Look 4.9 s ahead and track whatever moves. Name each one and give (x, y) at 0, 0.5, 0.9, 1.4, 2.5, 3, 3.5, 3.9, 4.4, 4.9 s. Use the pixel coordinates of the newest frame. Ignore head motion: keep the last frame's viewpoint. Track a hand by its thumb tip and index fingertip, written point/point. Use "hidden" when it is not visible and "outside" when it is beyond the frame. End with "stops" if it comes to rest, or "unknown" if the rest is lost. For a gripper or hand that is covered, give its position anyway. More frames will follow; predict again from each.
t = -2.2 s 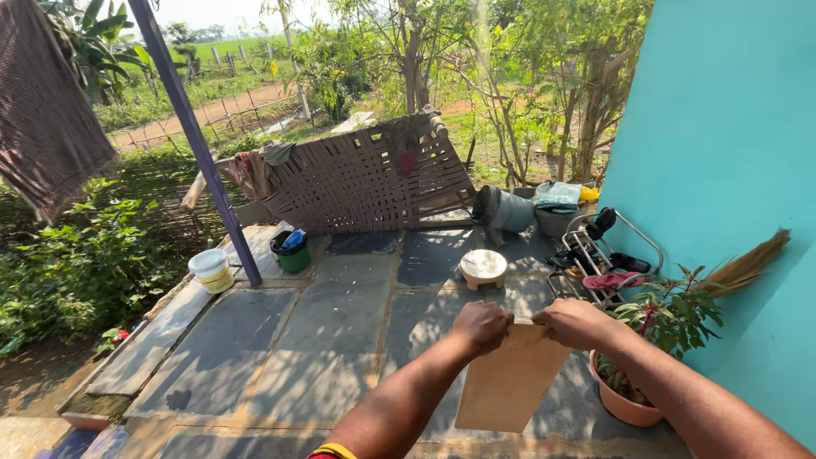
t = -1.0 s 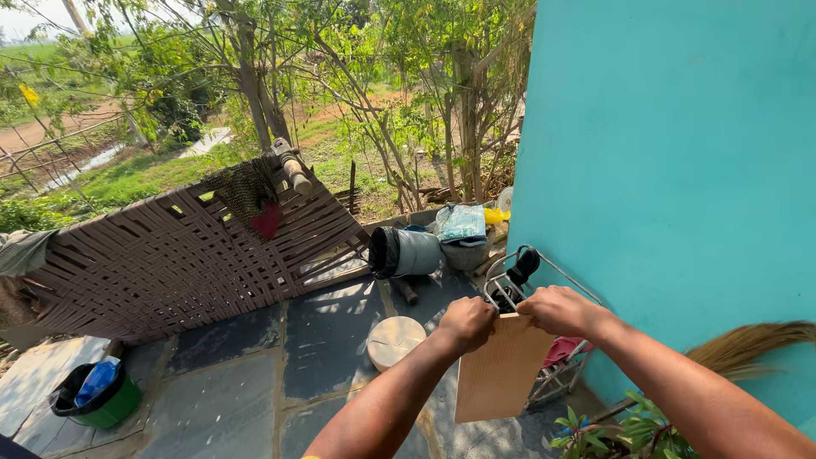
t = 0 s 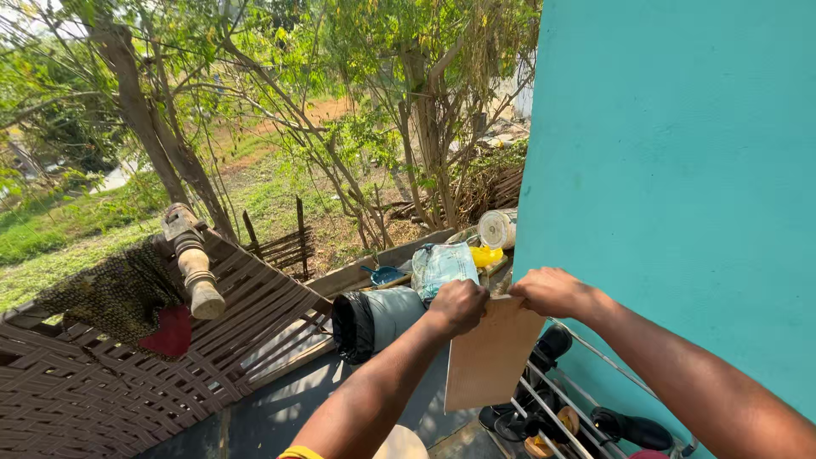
small tan tile: (491, 354) (460, 253) (447, 214) (454, 189) (485, 155) (511, 169) (516, 215) (519, 241) (523, 261) (527, 266)
left hand: (483, 311)/(477, 305) (455, 234)/(453, 233) (448, 203)/(446, 199) (457, 174)/(454, 175) (497, 152)/(495, 153) (511, 169)/(513, 171) (514, 222)/(516, 222) (515, 247)/(515, 249) (515, 274)/(514, 275) (523, 283)/(522, 284)
right hand: (524, 306)/(514, 298) (485, 226)/(478, 224) (470, 192)/(463, 192) (479, 170)/(476, 172) (505, 134)/(520, 127) (522, 176)/(525, 175) (526, 217)/(533, 217) (525, 247)/(531, 244) (525, 264)/(536, 258) (529, 263)/(535, 259)

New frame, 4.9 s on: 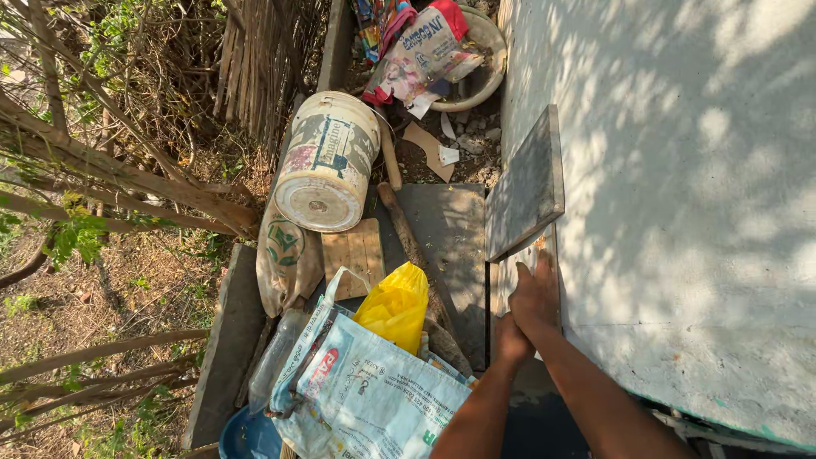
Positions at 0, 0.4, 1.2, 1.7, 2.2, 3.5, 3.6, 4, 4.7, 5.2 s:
small tan tile: (520, 291) (524, 284) (517, 309) hidden hidden hidden hidden hidden hidden hidden
left hand: (539, 324)/(533, 321) (541, 340)/(544, 310) (474, 315)/(459, 273) (436, 235)/(388, 157) unknown
right hand: (524, 286)/(520, 265) (512, 298)/(520, 272) (509, 285)/(498, 242) (479, 221)/(442, 131) unknown

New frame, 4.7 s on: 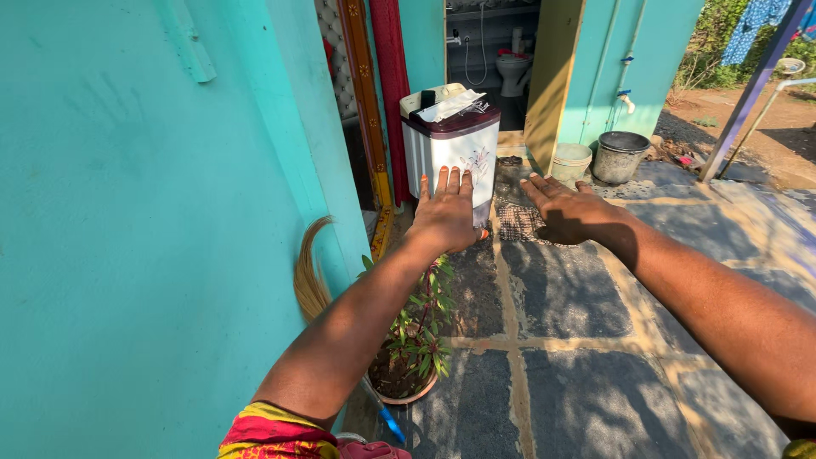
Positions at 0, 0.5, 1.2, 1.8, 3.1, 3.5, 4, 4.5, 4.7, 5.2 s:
left hand: (481, 233)/(463, 171) (511, 193)/(496, 141) (521, 146)/(510, 110) (553, 109)/(542, 81) (535, 58)/(531, 39) (521, 54)/(514, 37) (498, 40)/(490, 25) (484, 41)/(475, 29) (482, 38)/(473, 27) unknown
right hand: (536, 235)/(525, 180) (555, 191)/(551, 146) (541, 139)/(535, 106) (567, 98)/(560, 72) (542, 48)/(534, 31) (529, 48)/(522, 33) (504, 35)/(496, 23) (491, 35)/(482, 26) (489, 33)/(480, 24) (488, 26)/(481, 17)

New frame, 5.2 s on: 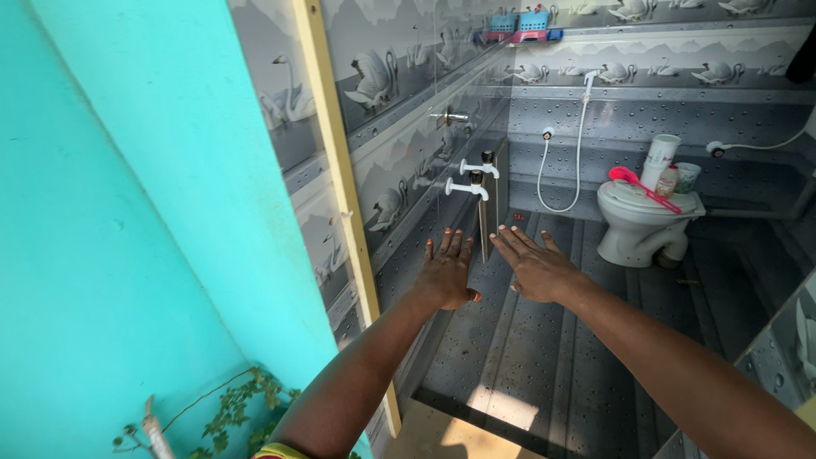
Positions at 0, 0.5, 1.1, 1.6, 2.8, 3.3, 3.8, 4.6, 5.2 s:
right hand: (515, 287)/(495, 237) (519, 201)/(505, 166) (541, 170)/(529, 142) (601, 134)/(593, 107) (560, 102)/(548, 89) (536, 112)/(523, 103) (529, 153)/(515, 147) (508, 164)/(497, 158) (507, 164)/(499, 159)

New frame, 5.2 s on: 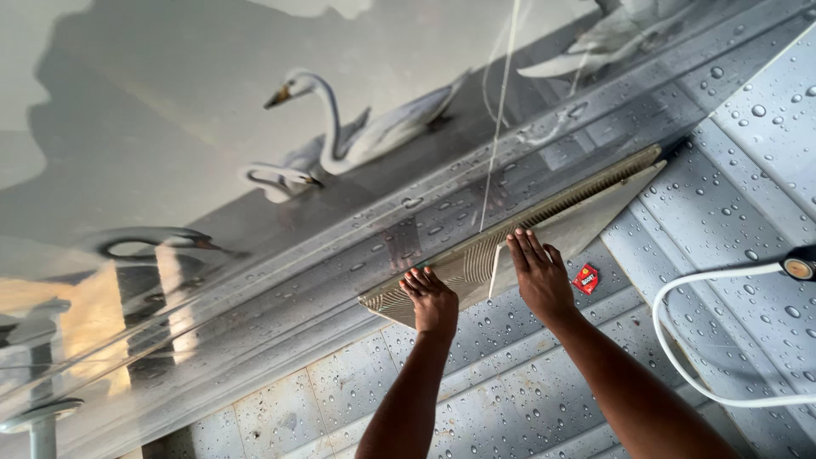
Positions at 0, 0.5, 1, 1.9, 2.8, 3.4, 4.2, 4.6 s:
large plain grey tile: (574, 229) (589, 235) (582, 250) (580, 257) (527, 329) (300, 450) outside outside
left hand: (435, 294)/(425, 268) (514, 288)/(511, 251) (524, 285)/(523, 284) (540, 298)/(532, 293) (459, 380)/(461, 372) outside outside outside
right hand: (528, 261)/(514, 234) (554, 294)/(527, 257) (640, 280)/(609, 241) (637, 241)/(624, 236) (564, 330)/(564, 329) outside outside outside

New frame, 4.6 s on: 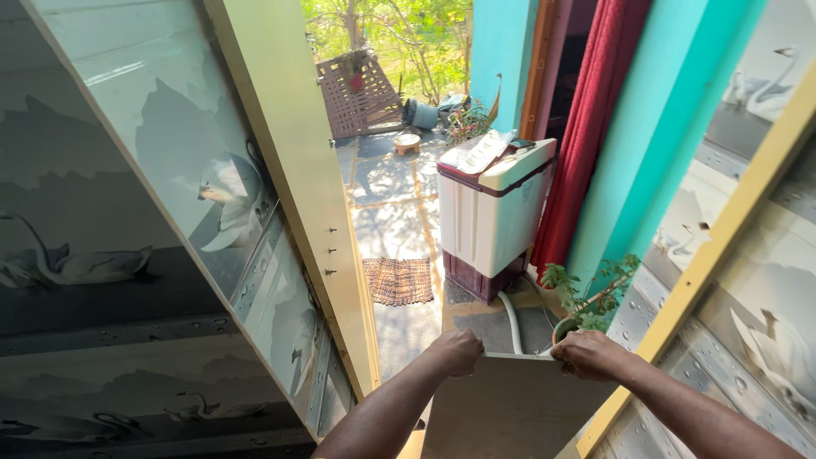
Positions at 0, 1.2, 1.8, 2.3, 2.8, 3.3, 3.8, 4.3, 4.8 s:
large plain grey tile: (513, 411) (454, 222) (447, 192) (427, 187) (402, 183) (389, 168) (378, 142) (377, 123) (390, 108)
left hand: (462, 366)/(472, 361) (424, 206)/(429, 206) (415, 182)/(417, 181) (402, 173)/(400, 169) (380, 174)/(377, 171) (369, 162)/(366, 159) (362, 137)/(361, 133) (363, 117)/(363, 114) (377, 102)/(377, 101)
right hand: (567, 372)/(566, 362) (486, 197)/(486, 195) (467, 161)/(467, 159) (443, 156)/(441, 154) (416, 155)/(415, 153) (399, 145)/(398, 144) (391, 122)/(387, 120) (392, 106)/(391, 104) (403, 92)/(403, 91)

